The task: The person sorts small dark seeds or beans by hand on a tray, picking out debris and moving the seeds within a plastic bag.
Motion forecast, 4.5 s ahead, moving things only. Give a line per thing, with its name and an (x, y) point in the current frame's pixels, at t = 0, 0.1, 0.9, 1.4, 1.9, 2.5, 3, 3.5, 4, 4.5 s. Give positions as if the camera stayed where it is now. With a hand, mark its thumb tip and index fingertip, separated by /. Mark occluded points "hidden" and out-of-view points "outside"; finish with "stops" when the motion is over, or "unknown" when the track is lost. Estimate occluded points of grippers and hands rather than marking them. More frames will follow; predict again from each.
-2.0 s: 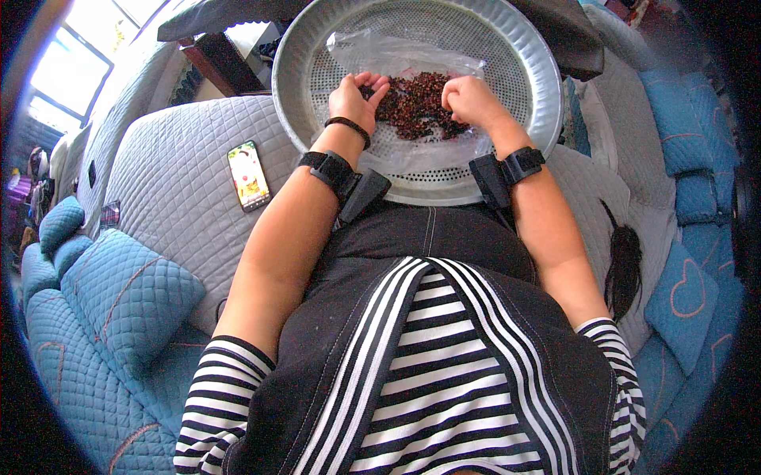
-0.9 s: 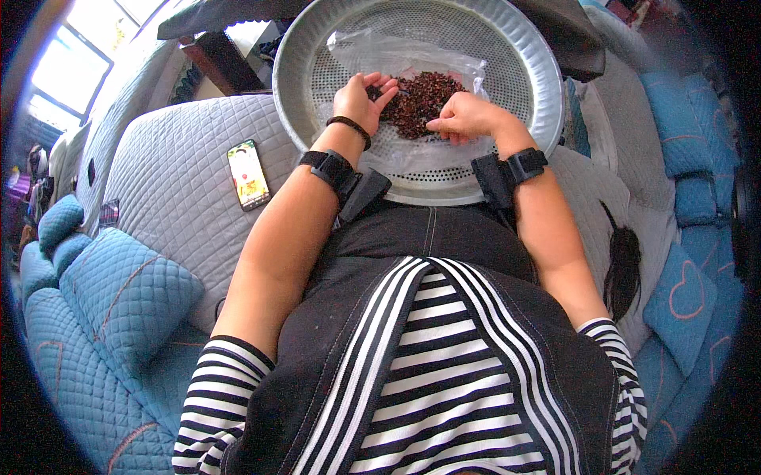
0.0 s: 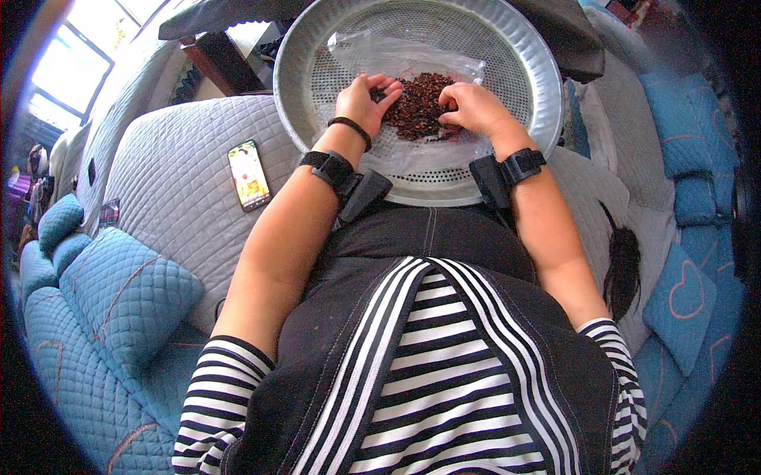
small handful of black seeds: (377, 95) (381, 96) (391, 103) (378, 96) (310, 7) outside outside outside outside outside
left hand: (363, 76)/(382, 77) (368, 77)/(387, 80) (386, 80)/(407, 88) (373, 79)/(391, 80) (291, 9)/(313, 4) outside outside outside outside outside
right hand: (443, 115)/(446, 106) (440, 114)/(444, 105) (430, 82)/(433, 78) (440, 78)/(440, 76) (441, 82)/(442, 80) (449, 137)/(448, 130) (450, 150)/(448, 139) (450, 145)/(450, 137) stops

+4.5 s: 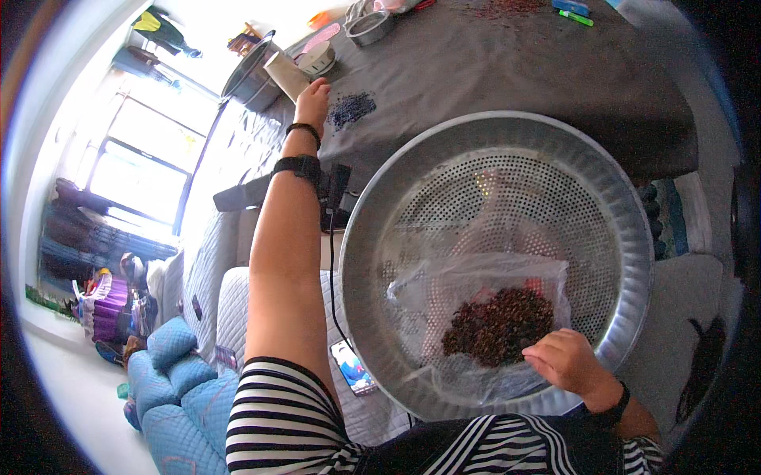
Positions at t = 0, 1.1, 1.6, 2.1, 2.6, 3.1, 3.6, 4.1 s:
left hand: (330, 94)/(325, 83) (340, 120)/(350, 120) (358, 110)/(373, 101) (361, 103)/(370, 90) (431, 223)/(443, 204) (445, 281)/(454, 262) (457, 277)/(469, 263) (451, 278)/(461, 266)
right hand: (530, 363)/(531, 353) (532, 357)/(534, 350) (530, 355)/(531, 348) (529, 360)/(529, 352) (529, 351)/(529, 346) (533, 357)/(533, 349) (531, 352)/(532, 343) (520, 314)/(523, 301)

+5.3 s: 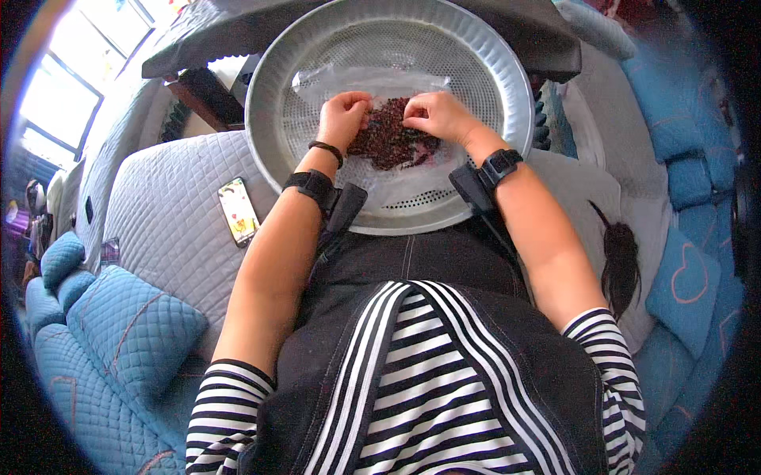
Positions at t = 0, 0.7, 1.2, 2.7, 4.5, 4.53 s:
clear plastic bag with reddish-brown seeds: (385, 132) (388, 131) (390, 121) (404, 117) (383, 102) (385, 100)
left hand: (365, 101)/(370, 97) (326, 102)/(313, 105) (327, 99)/(319, 98) (356, 97)/(359, 101) (349, 100)/(350, 110) (350, 101)/(351, 111)
right hand: (408, 127)/(408, 120) (440, 91)/(457, 89) (454, 82)/(449, 87) (423, 74)/(430, 77) (434, 97)/(446, 80) (439, 97)/(451, 78)

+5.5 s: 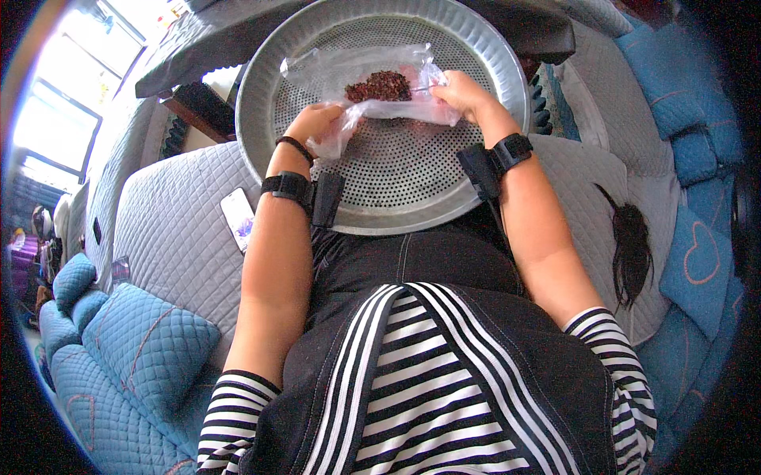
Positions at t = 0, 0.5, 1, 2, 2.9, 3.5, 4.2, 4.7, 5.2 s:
left hand: (345, 108)/(352, 114) (340, 107)/(343, 97) (310, 101)/(291, 81) (365, 112)/(378, 106) (364, 110)/(376, 105) (366, 104)/(381, 106) (361, 101)/(371, 102) (362, 102)/(371, 102) (355, 99)/(371, 101)
right hand: (428, 90)/(429, 90) (427, 88)/(429, 81) (434, 102)/(442, 78) (413, 105)/(409, 100) (406, 105)/(409, 101) (407, 106)/(412, 100) (401, 104)/(406, 100) (383, 108)/(391, 106) (392, 102)/(398, 99)

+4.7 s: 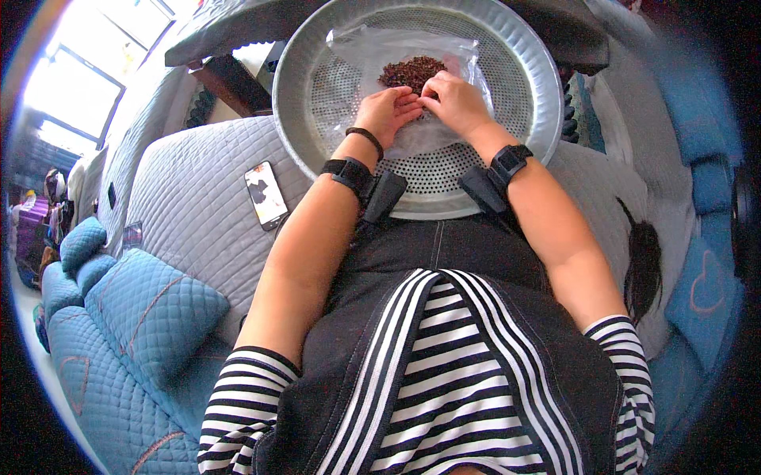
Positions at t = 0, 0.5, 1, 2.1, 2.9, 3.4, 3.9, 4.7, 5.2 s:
left hand: (400, 89)/(409, 89) (393, 85)/(409, 88) (384, 82)/(395, 85) (392, 84)/(412, 94) (395, 83)/(415, 93) (402, 84)/(424, 95) (389, 81)/(411, 91) (397, 89)/(408, 93) (392, 84)/(410, 93)
right hand: (422, 97)/(430, 96) (430, 91)/(437, 90) (447, 96)/(449, 89) (432, 91)/(433, 87) (446, 103)/(447, 100) (433, 90)/(432, 86) (444, 91)/(444, 89) (444, 97)/(447, 91) (441, 108)/(441, 99)

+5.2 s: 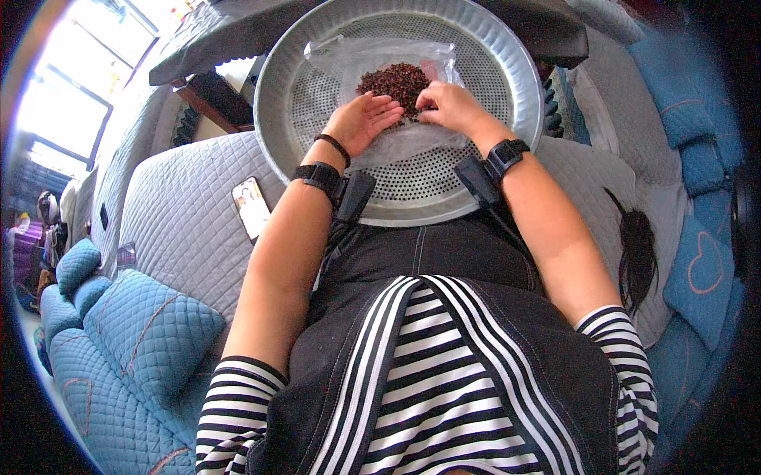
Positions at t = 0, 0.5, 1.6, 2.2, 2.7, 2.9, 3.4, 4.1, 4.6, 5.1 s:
left hand: (371, 92)/(390, 100) (372, 94)/(389, 101) (373, 88)/(382, 95) (259, 99)/(254, 118) (230, 196)/(231, 210) (237, 186)/(240, 201) (196, 122)/(196, 135) (244, 192)/(241, 204) (226, 148)/(226, 157) (204, 98)/(202, 108)

